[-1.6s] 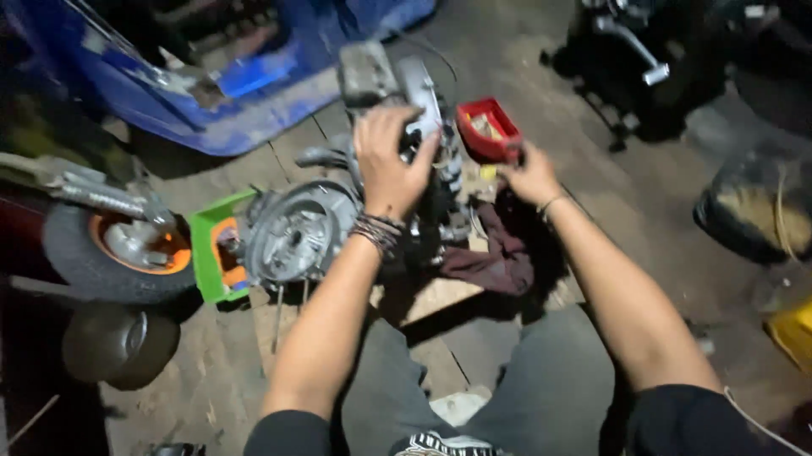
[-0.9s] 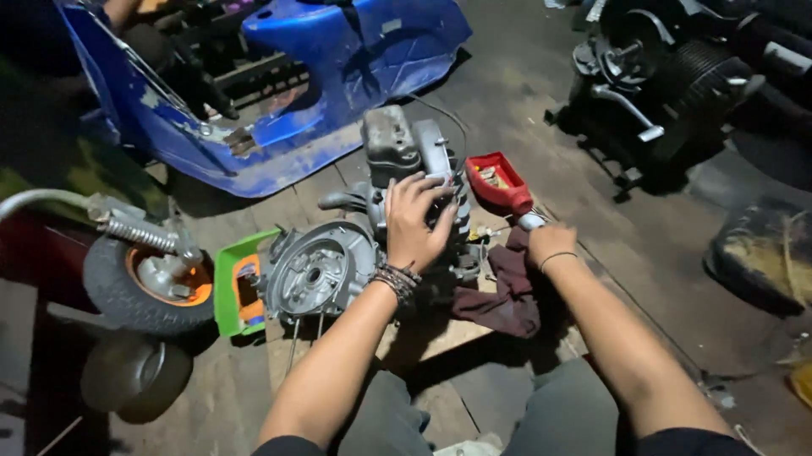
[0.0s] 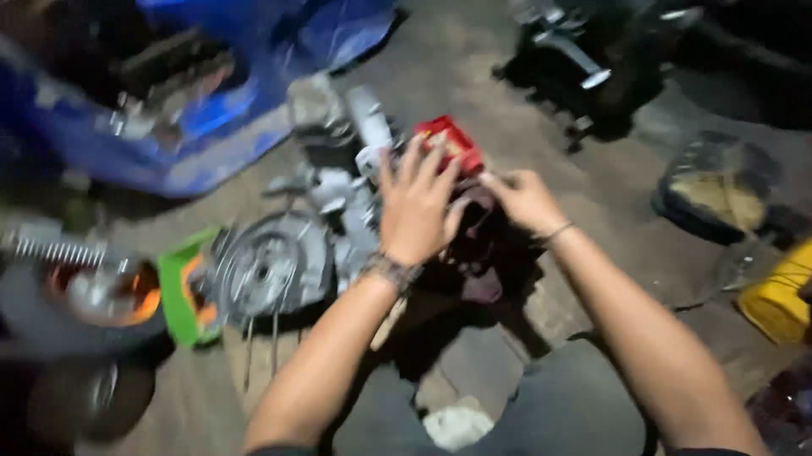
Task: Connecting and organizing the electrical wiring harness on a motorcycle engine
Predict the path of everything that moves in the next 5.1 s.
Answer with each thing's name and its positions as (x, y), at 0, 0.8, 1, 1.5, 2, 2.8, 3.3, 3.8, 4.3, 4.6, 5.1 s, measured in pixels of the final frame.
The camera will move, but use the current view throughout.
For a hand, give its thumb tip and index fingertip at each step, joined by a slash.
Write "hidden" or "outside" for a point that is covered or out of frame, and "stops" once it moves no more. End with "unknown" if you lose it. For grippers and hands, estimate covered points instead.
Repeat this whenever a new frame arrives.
maroon cloth rag: (477, 251) (481, 235) (488, 209) (512, 213) (466, 260) (465, 270) (469, 271) (470, 268) (462, 278) (459, 281) (458, 286)
left hand: (463, 200)/(457, 160) (465, 190)/(458, 196) (460, 174)/(460, 164) (381, 214)/(383, 188) (371, 228)/(378, 209) (383, 154)/(377, 117) (383, 157)/(378, 117) (383, 157)/(378, 119) (383, 158)/(378, 118) (390, 156)/(382, 117) (390, 158)/(379, 121)
right hand: (488, 180)/(491, 196) (514, 161)/(481, 186) (482, 195)/(462, 170) (521, 139)/(514, 118) (432, 207)/(433, 201) (437, 197)/(426, 193) (438, 198)/(427, 195) (437, 197)/(430, 175) (430, 205)/(419, 191) (434, 214)/(422, 202) (435, 215)/(422, 199)

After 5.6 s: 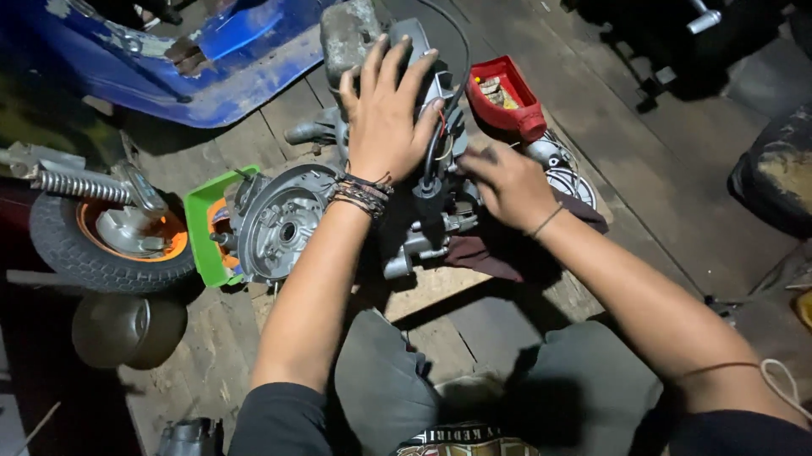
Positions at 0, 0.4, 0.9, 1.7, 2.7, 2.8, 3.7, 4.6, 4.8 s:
maroon cloth rag: (500, 251) (497, 252) (512, 245) (498, 247) (505, 257) (499, 254) (554, 214) (497, 250) (496, 258)
right hand: (482, 182)/(463, 162) (483, 181)/(464, 159) (508, 159)/(501, 143) (485, 161)/(470, 140) (469, 206)/(460, 168) (474, 190)/(466, 148) (477, 196)/(460, 158) (475, 172)/(472, 145) (469, 192)/(464, 152)

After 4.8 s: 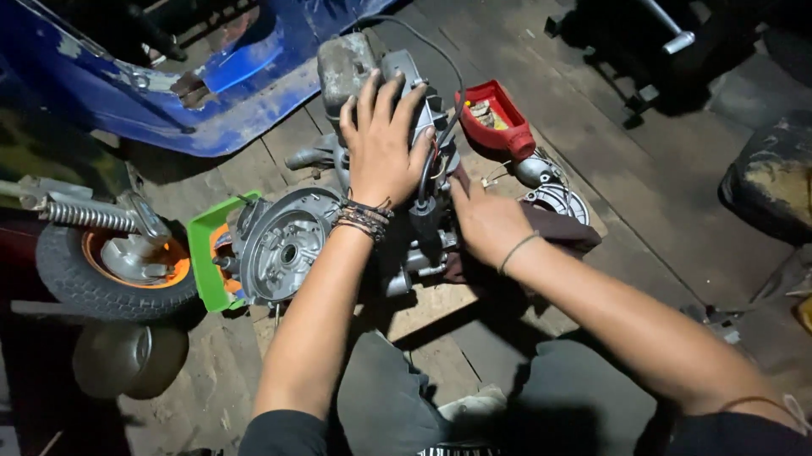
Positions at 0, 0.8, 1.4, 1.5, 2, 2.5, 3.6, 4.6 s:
maroon cloth rag: (492, 276) (495, 279) (493, 265) (488, 265) (538, 234) (499, 269) (486, 272) (495, 273)
left hand: (429, 130)/(420, 85) (426, 131)/(416, 91) (430, 130)/(422, 86) (428, 130)/(419, 86) (425, 135)/(417, 88) (427, 133)/(420, 89) (426, 134)/(415, 97) (430, 142)/(419, 104)
right hand: (464, 212)/(457, 173) (462, 220)/(453, 187) (467, 194)/(464, 161) (465, 194)/(466, 159) (465, 218)/(459, 185) (495, 206)/(475, 165) (474, 209)/(460, 170) (472, 216)/(463, 168)

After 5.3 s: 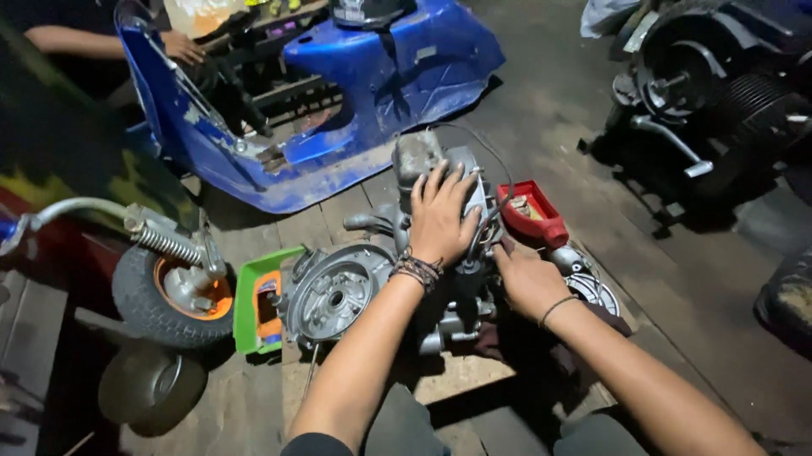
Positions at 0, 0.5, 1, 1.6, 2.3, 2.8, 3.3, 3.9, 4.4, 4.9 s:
right hand: (508, 277)/(498, 239) (506, 279)/(498, 240) (512, 270)/(502, 238) (496, 283)/(492, 250) (491, 279)/(489, 248) (501, 282)/(497, 246) (502, 276)/(500, 244) (512, 294)/(502, 252) (512, 284)/(503, 250) (504, 270)/(502, 237)

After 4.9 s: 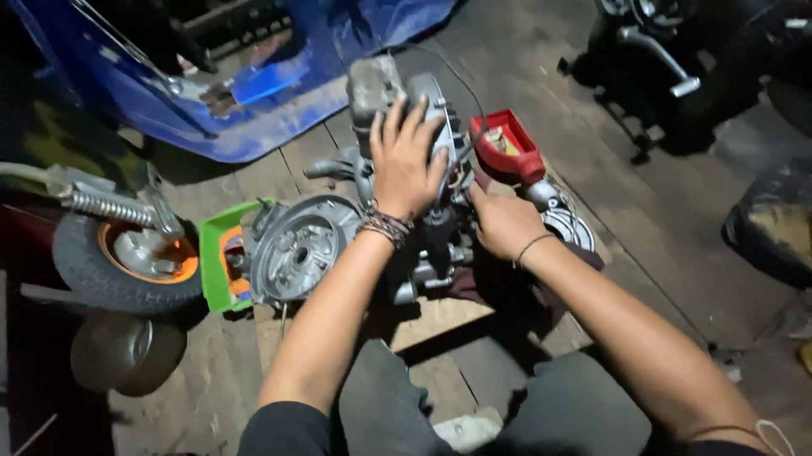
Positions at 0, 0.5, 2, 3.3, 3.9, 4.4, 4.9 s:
maroon cloth rag: (505, 279) (507, 279) (519, 271) (495, 274) (494, 273) (497, 276) (519, 264)
right hand: (480, 220)/(478, 184) (499, 235)/(477, 184) (524, 215)/(523, 180) (480, 209)/(468, 182) (482, 208)/(469, 192) (483, 217)/(465, 187) (497, 199)/(484, 173)

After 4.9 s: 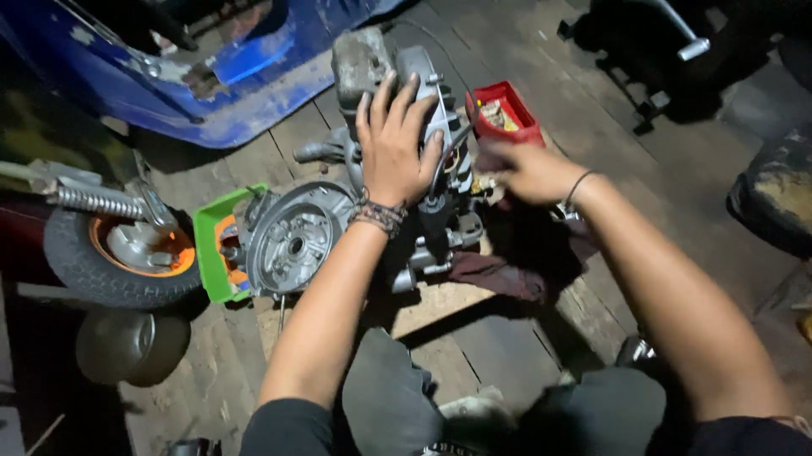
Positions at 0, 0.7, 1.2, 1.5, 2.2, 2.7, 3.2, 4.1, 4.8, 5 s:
maroon cloth rag: (520, 247) (503, 258) (499, 263) (502, 262) (496, 255) (516, 256) (509, 255) (509, 254) (519, 254) (537, 245)
black ignition cable: (466, 86) (465, 69) (417, 93) (403, 71) (434, 51) (406, 48) (386, 54) stops
left hand: (441, 132)/(433, 96) (440, 126)/(432, 78) (397, 135)/(411, 106) (419, 118)/(425, 94) (458, 79)/(454, 83) (401, 101)/(405, 75) (445, 151)/(432, 96) (443, 153)/(438, 95) (446, 158)/(439, 106) (443, 158)/(438, 105)
right hand: (496, 179)/(482, 152) (478, 197)/(466, 154) (475, 197)/(467, 164) (476, 196)/(463, 152) (474, 194)/(483, 182) (486, 191)/(479, 155) (484, 177)/(480, 153) (491, 192)/(472, 172) (482, 167)/(477, 153) (521, 162)/(523, 152)

